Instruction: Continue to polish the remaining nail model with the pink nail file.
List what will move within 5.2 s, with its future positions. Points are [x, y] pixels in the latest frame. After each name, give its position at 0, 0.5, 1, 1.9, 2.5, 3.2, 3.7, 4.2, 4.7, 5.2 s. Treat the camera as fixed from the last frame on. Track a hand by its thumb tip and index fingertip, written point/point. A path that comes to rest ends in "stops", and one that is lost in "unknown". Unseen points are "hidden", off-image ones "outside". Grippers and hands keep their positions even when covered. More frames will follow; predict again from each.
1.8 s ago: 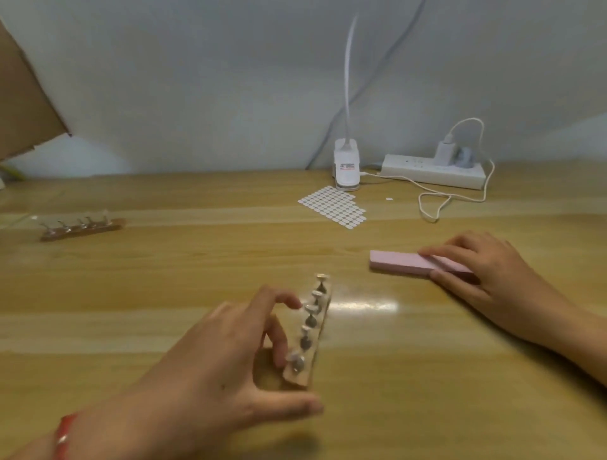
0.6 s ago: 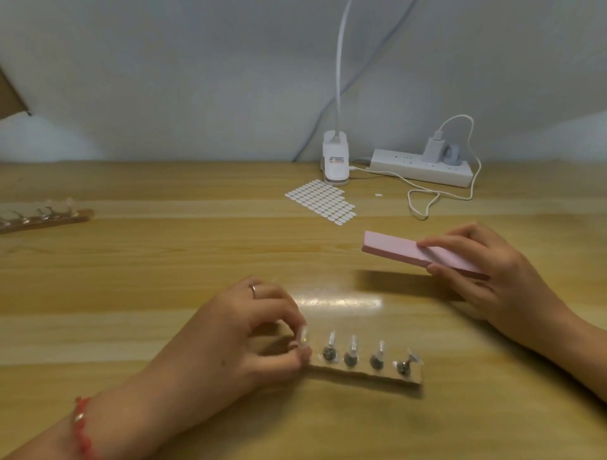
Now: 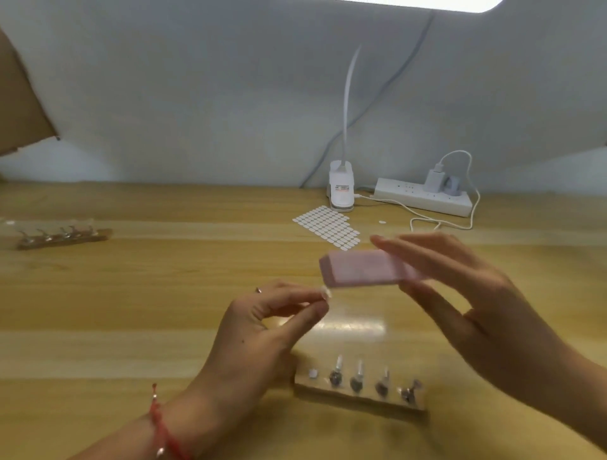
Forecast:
pink nail file: [394, 266] [376, 284] [383, 277] [402, 272] [379, 282] [400, 268] [391, 266] [367, 285] [335, 337] [372, 289]
nail tip on small metal holder: [325, 295] [330, 303] [334, 307] [338, 315] [324, 313] [336, 310] [328, 314] [329, 317] stops
left hand: [332, 314]/[338, 300] [324, 307]/[341, 299] [327, 311]/[347, 302] [341, 318]/[352, 315] [335, 318]/[348, 299] [344, 316]/[351, 302] [328, 329]/[328, 344] [332, 329]/[349, 322] [328, 336]/[346, 338] [326, 328]/[343, 338]
right hand: [404, 286]/[377, 233] [394, 294]/[351, 286] [401, 287]/[363, 271] [415, 277]/[395, 242] [396, 291]/[360, 274] [413, 273]/[398, 235] [396, 283]/[363, 270] [380, 290]/[339, 287] [350, 339]/[309, 343] [395, 287]/[349, 292]

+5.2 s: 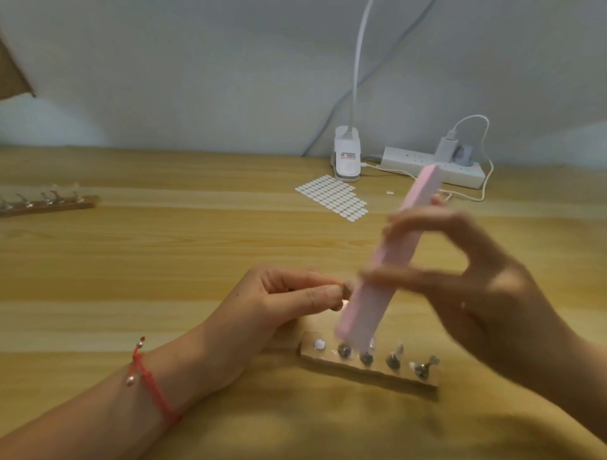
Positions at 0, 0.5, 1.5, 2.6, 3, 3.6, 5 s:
pink nail file: [391, 256] [366, 275] [378, 264] [344, 318] [350, 316] [357, 313] [347, 331]
left hand: [341, 298]/[360, 307] [351, 307]/[365, 307] [353, 321]/[364, 321] [351, 313]/[363, 314] [341, 307]/[353, 311] [346, 306]/[358, 317] [353, 309]/[363, 319]
right hand: [416, 254]/[367, 258] [377, 286]/[339, 281] [400, 266]/[354, 261] [358, 311]/[327, 282] unknown

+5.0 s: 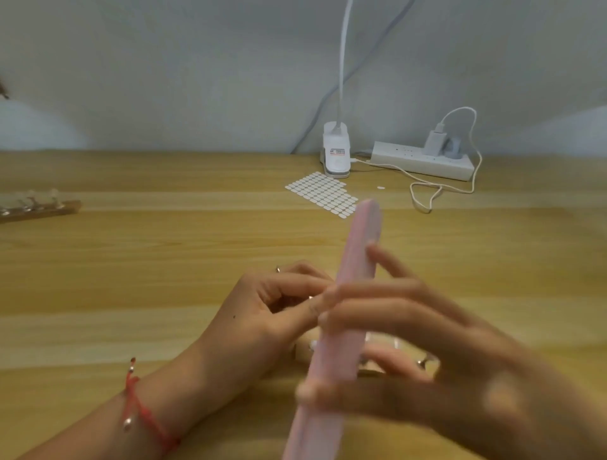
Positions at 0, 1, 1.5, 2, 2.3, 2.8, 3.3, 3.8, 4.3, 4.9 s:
pink nail file: [341, 332] [354, 308] [339, 324] [337, 323] [332, 338] [336, 336] [383, 271] [377, 272] [362, 287] [373, 276]
nail tip on small metal holder: hidden hidden hidden hidden [329, 270] [332, 267] [326, 263] [347, 280] [347, 282] [347, 285]
left hand: [347, 309]/[357, 319] [356, 308]/[367, 303] [349, 304]/[365, 301] [352, 306]/[365, 301] [342, 280]/[349, 278] [352, 283]/[352, 274] [340, 284]/[337, 270] [340, 304]/[352, 286] [356, 312]/[356, 305] [355, 310]/[341, 307]
right hand: [363, 316]/[324, 332] [373, 303]/[332, 300] [362, 315]/[322, 319] [359, 305]/[323, 287] [367, 304]/[334, 290] [353, 316]/[326, 303] [405, 273]/[361, 268] [377, 296]/[337, 285] [356, 309]/[319, 309] [377, 282]/[338, 283]

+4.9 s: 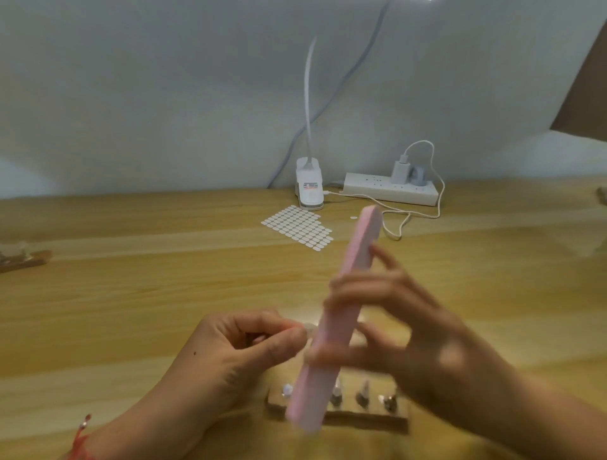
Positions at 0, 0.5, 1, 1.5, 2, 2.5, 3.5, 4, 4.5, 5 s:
pink nail file: [338, 316] [333, 314] [337, 309] [367, 271] [360, 276] [360, 277] [366, 268] [359, 278] stops
left hand: [312, 359]/[309, 350] [317, 353]/[308, 355] [313, 351]/[309, 360] [312, 343]/[298, 360] [322, 351]/[302, 360] [310, 346]/[297, 358] [313, 346]/[296, 361] [303, 341]/[290, 361] unknown
right hand: [342, 321]/[304, 325] [337, 344]/[296, 337] [347, 323]/[311, 321] [380, 273]/[340, 269] [371, 288]/[332, 280] [372, 285]/[331, 281] [381, 281]/[342, 273] [376, 284]/[335, 281] unknown

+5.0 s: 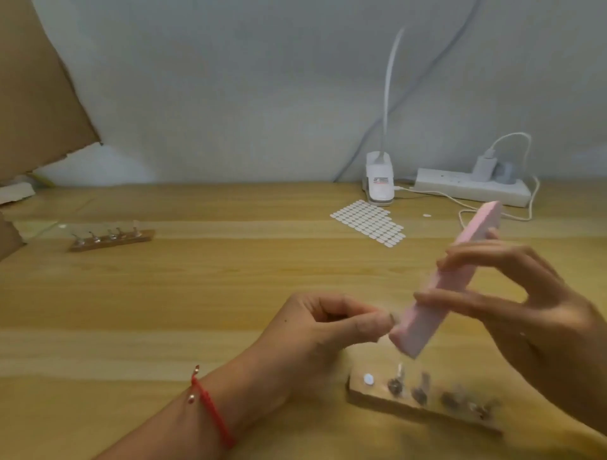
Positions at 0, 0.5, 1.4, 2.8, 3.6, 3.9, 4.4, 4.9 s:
pink nail file: [490, 288] [491, 285] [456, 329] [452, 348] [461, 319] [433, 348] [444, 335] [496, 283]
nail tip on small metal holder: hidden hidden hidden [394, 309] [390, 314] [390, 312] [386, 296] [364, 279]

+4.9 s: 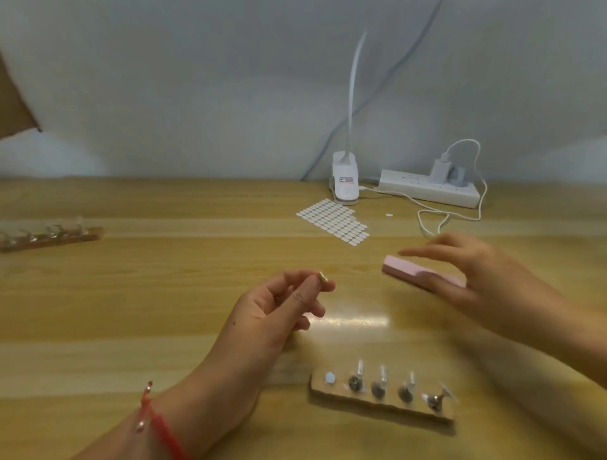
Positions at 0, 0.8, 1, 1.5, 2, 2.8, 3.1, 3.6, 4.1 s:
pink nail file: [441, 280] [484, 326] stops
nail tip on small metal holder: [322, 278] [313, 272] [313, 270] [333, 286] [337, 291] [339, 295] [349, 308] hidden hidden
left hand: [319, 285]/[334, 278] [311, 277]/[326, 272] [311, 277]/[326, 274] [328, 294]/[342, 293] [332, 295]/[343, 299] [336, 303]/[345, 300] [349, 317]/[353, 312] unknown
right hand: [413, 278]/[389, 253] [359, 196]/[346, 191] [335, 221]/[323, 202] [339, 284]/[331, 255] [344, 293]/[337, 273] [344, 302]/[333, 272] [365, 330]/[348, 309] unknown

